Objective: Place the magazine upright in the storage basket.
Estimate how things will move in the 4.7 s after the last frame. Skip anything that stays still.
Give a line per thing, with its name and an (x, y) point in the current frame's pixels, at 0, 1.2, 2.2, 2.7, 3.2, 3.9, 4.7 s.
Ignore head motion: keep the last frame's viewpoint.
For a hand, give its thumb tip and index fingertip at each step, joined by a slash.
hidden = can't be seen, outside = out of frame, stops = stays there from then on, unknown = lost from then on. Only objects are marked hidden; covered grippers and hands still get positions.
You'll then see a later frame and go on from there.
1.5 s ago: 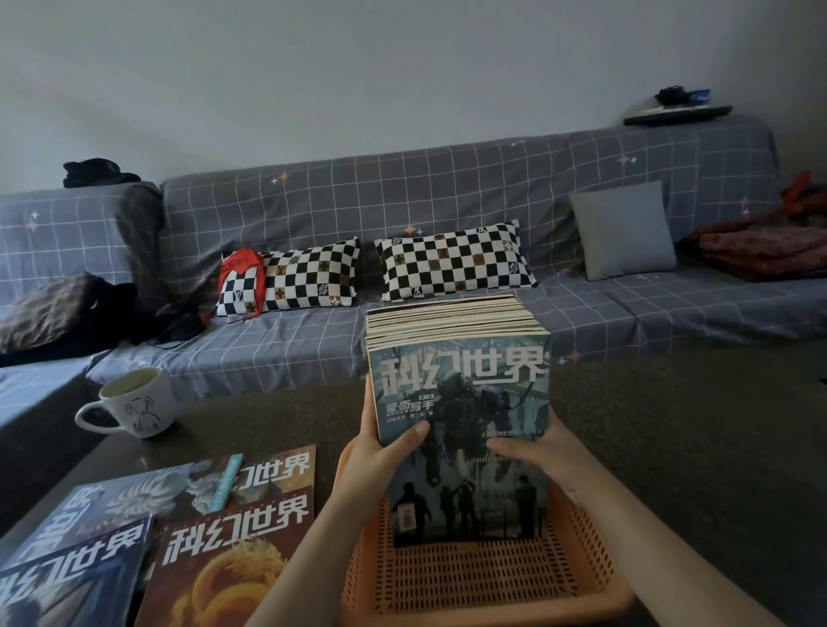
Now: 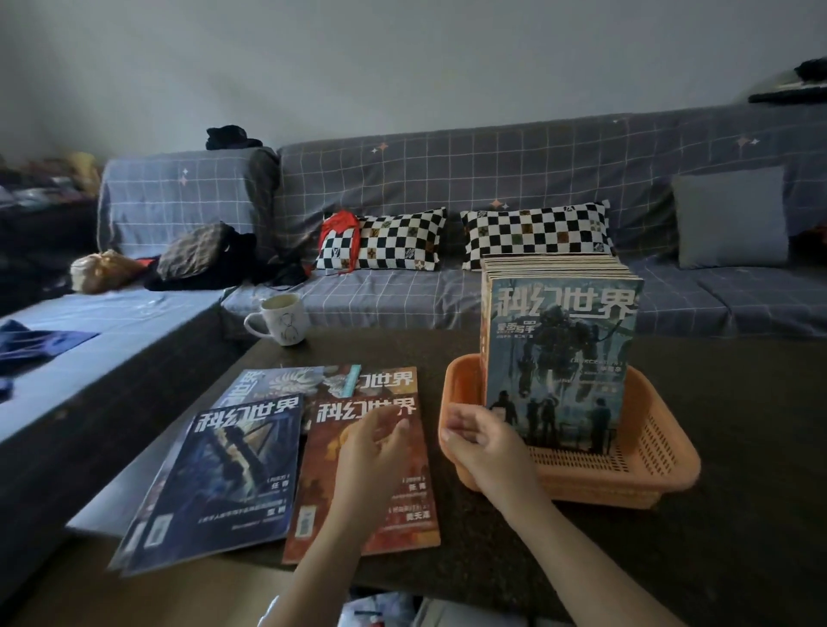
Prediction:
red magazine with golden dragon cover: (362, 474) (360, 488) (486, 365) (565, 347) (568, 387) (559, 373) (549, 369)
left hand: (407, 416)/(405, 403) (302, 497)/(309, 496) (424, 392)/(433, 378) (513, 375)/(512, 359) (516, 379)/(497, 350) (510, 365)/(495, 366) (517, 363)/(478, 339)
right hand: (440, 428)/(443, 402) (397, 513)/(424, 480) (556, 389)/(564, 364) (626, 380)/(644, 363) (623, 397)/(644, 377) (599, 375)/(632, 336) (575, 373)/(622, 340)

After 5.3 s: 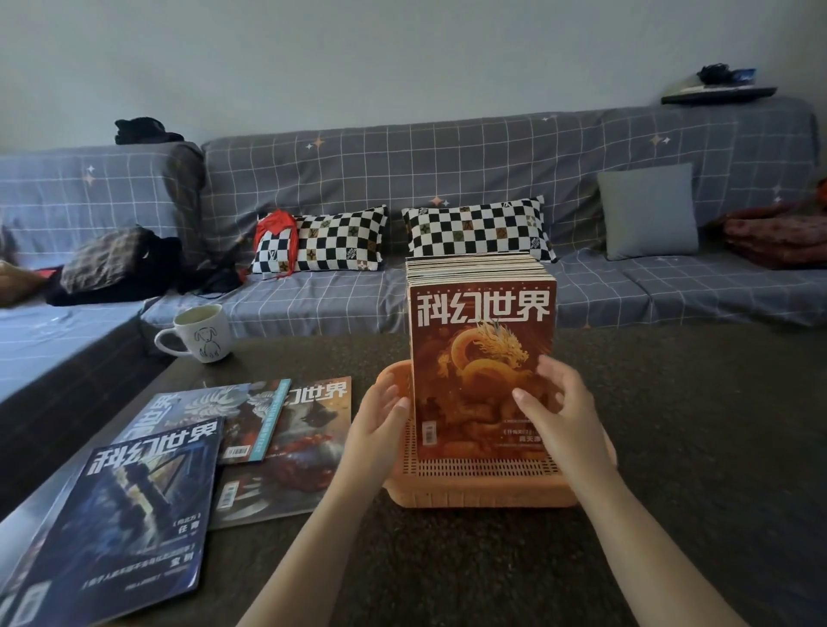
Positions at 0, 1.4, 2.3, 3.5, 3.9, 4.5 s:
dark blue magazine: (127, 515) (174, 516) (366, 363) (479, 379) stops
left hand: (404, 396)/(401, 370) (87, 587)/(89, 592) (286, 441)/(290, 424) (434, 412)/(412, 405) (443, 400)/(429, 371) (438, 390)/(414, 367)
right hand: (512, 385)/(536, 351) (201, 540)/(217, 526) (408, 412)/(425, 371) (522, 405)/(545, 382) (514, 391)/(525, 364) (522, 384)/(545, 361)

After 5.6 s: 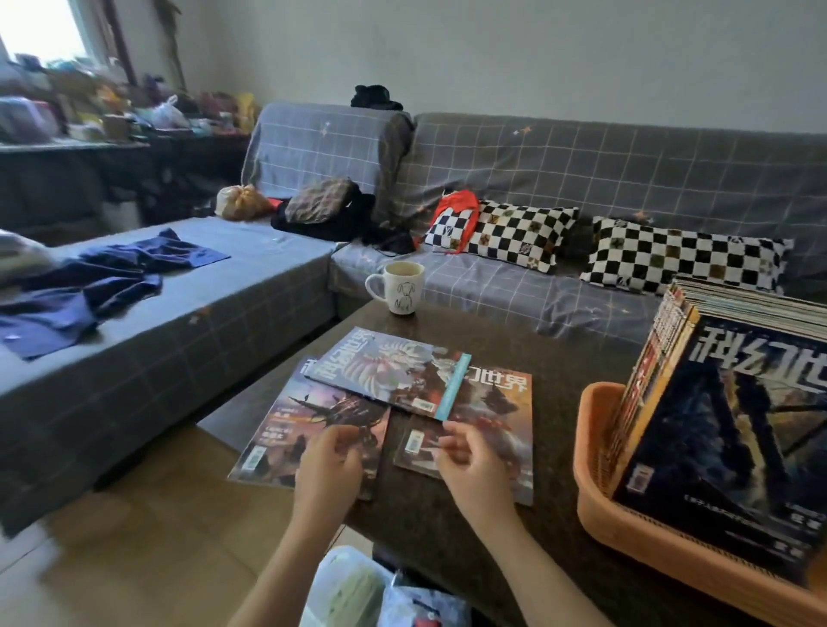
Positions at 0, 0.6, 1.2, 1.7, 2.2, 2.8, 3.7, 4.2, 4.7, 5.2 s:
pale magazine with white sculpture and teal stripe: (390, 370) (387, 372) (378, 394) (380, 392) (395, 403) (594, 415) (749, 438) (742, 451) (741, 447) (757, 446)
left hand: (352, 446)/(362, 429) (343, 383)/(309, 369) (335, 389)/(287, 380) (397, 406)/(354, 402) (396, 418)/(384, 385) (539, 415)/(545, 374) (682, 437)/(682, 416) (670, 442)/(632, 399) (683, 433)/(642, 388) (598, 413)/(589, 388)
right hand: (439, 448)/(441, 423) (426, 410)/(444, 396) (431, 439)/(449, 427) (430, 444)/(436, 436) (442, 436)/(449, 425) (655, 442)/(669, 434) (826, 491)/outside (808, 495)/outside (797, 480)/(822, 452) (764, 473)/(776, 458)

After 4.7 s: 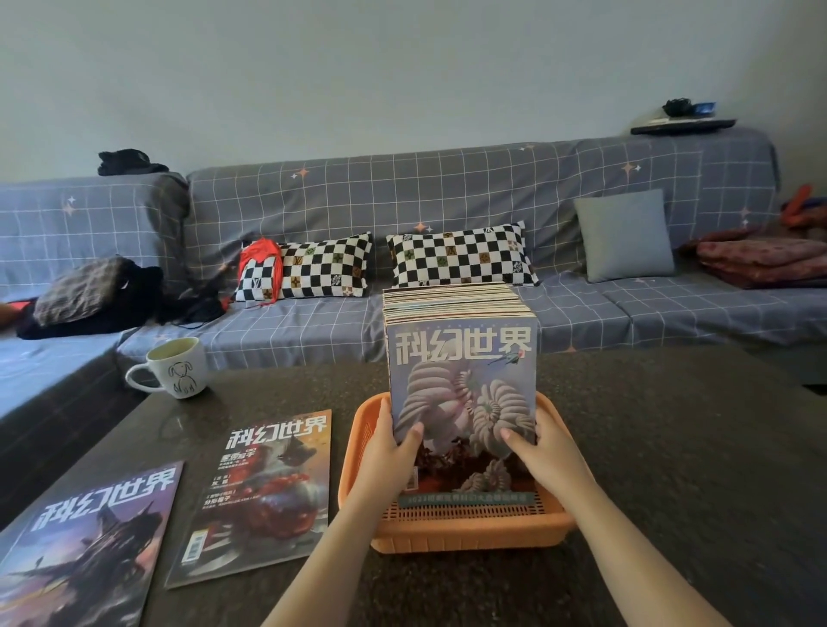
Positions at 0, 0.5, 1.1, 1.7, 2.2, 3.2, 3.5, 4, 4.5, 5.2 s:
orange-gray magazine with red machine cover: (258, 494) (258, 494) (258, 494) (249, 506) (170, 500) (465, 387) (469, 410) (465, 416) (465, 415) (483, 395)
left hand: (420, 421)/(392, 392) (335, 439)/(330, 417) (225, 515)/(224, 508) (207, 532)/(192, 522) (79, 570)/(66, 551) (412, 429)/(405, 412) (418, 443)/(408, 438) (415, 454)/(391, 441) (420, 439)/(401, 431) (228, 498)/(232, 470)
right hand: (497, 424)/(513, 392) (445, 439)/(452, 422) (253, 514)/(276, 466) (273, 530)/(303, 487) (224, 531)/(239, 512) (510, 421)/(527, 392) (513, 439)/(527, 403) (508, 444)/(537, 411) (500, 437)/(527, 405) (306, 493)/(308, 462)

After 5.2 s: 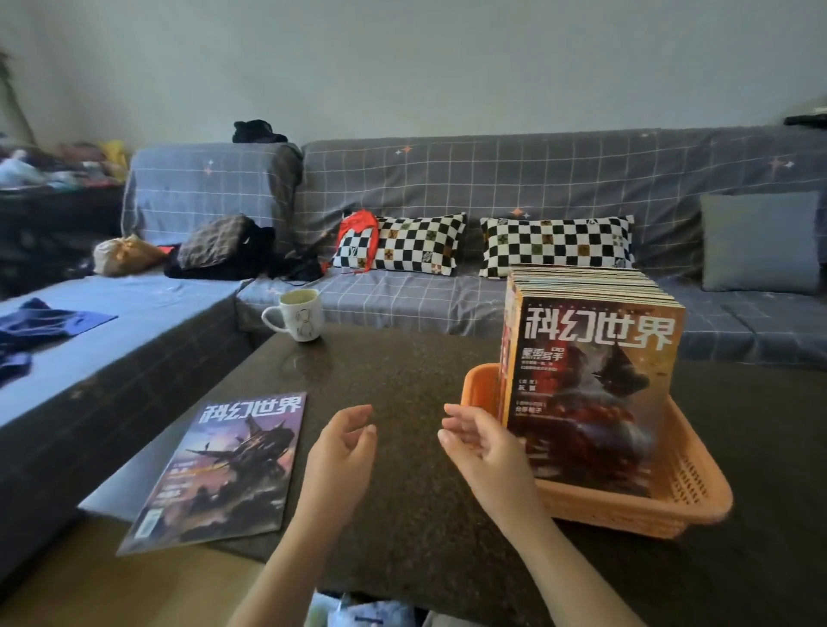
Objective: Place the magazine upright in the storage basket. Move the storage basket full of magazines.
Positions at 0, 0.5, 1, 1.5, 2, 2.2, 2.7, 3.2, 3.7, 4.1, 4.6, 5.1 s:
purple magazine with spiked spaceship cover: (226, 465) (226, 465) (242, 476) (263, 462) (419, 381) (505, 362) (577, 376) (570, 398) (578, 399) (573, 400) (569, 396) (567, 393)
orange plastic basket: (597, 472) (597, 472) (597, 472) (597, 472) (597, 472) (597, 472) (597, 472) (597, 472) (597, 472) (597, 472) (573, 462) (578, 459)
stack of magazines with teal front issue: (578, 365) (578, 365) (578, 365) (578, 365) (578, 365) (578, 365) (578, 365) (578, 365) (568, 369) (565, 370) (560, 364) (557, 362)
left hand: (370, 423)/(371, 402) (221, 502)/(225, 490) (199, 507)/(171, 509) (202, 528)/(189, 525) (343, 436)/(347, 429) (436, 403)/(441, 385) (531, 411)/(518, 402) (526, 431)/(510, 423) (567, 363)/(513, 328) (551, 360)/(510, 334) (485, 433)/(462, 416) (481, 447)/(487, 426)
right hand: (440, 431)/(441, 406) (288, 501)/(295, 475) (291, 494)/(309, 472) (314, 495)/(317, 492) (478, 429)/(485, 395) (566, 407)/(576, 378) (631, 430)/(643, 395) (629, 437)/(646, 431) (619, 370)/(628, 354) (619, 367)/(623, 352) (671, 457)/(702, 453) (678, 477)/(686, 470)

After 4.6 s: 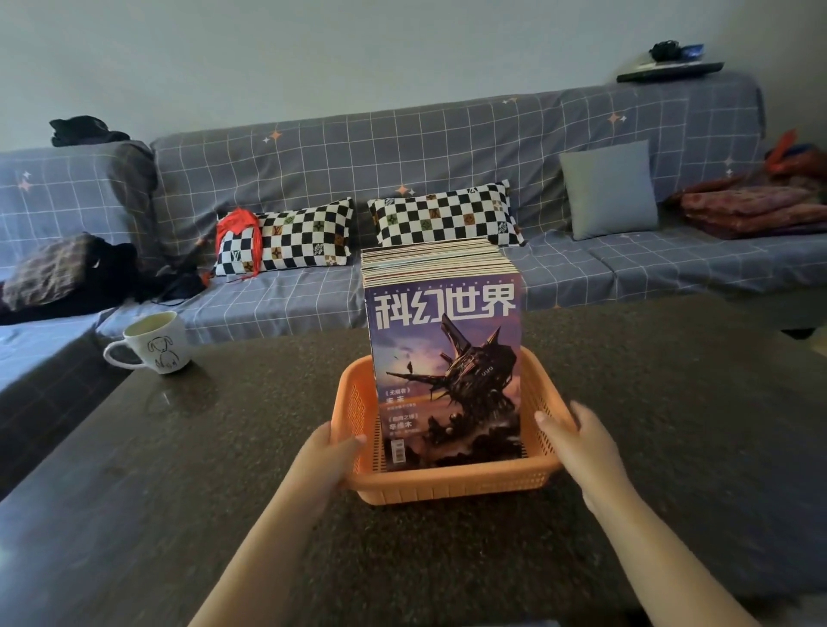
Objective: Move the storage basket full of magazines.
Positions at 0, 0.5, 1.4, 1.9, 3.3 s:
purple magazine with spiked spaceship cover: (448, 372) (447, 369) (639, 301) (696, 271) (724, 255)
orange plastic basket: (452, 440) (453, 437) (635, 356) (686, 320) (709, 304)
stack of magazines with teal front issue: (441, 340) (434, 340) (601, 290) (653, 265) (683, 253)
left hand: (363, 432)/(344, 418) (357, 450)/(367, 424) (577, 355)/(573, 342) (647, 320)/(637, 309) (678, 302)/(643, 311)
right hand: (535, 412)/(563, 399) (541, 431)/(554, 418) (719, 346)/(743, 349) (778, 312)/(793, 319) (774, 304)/(793, 321)

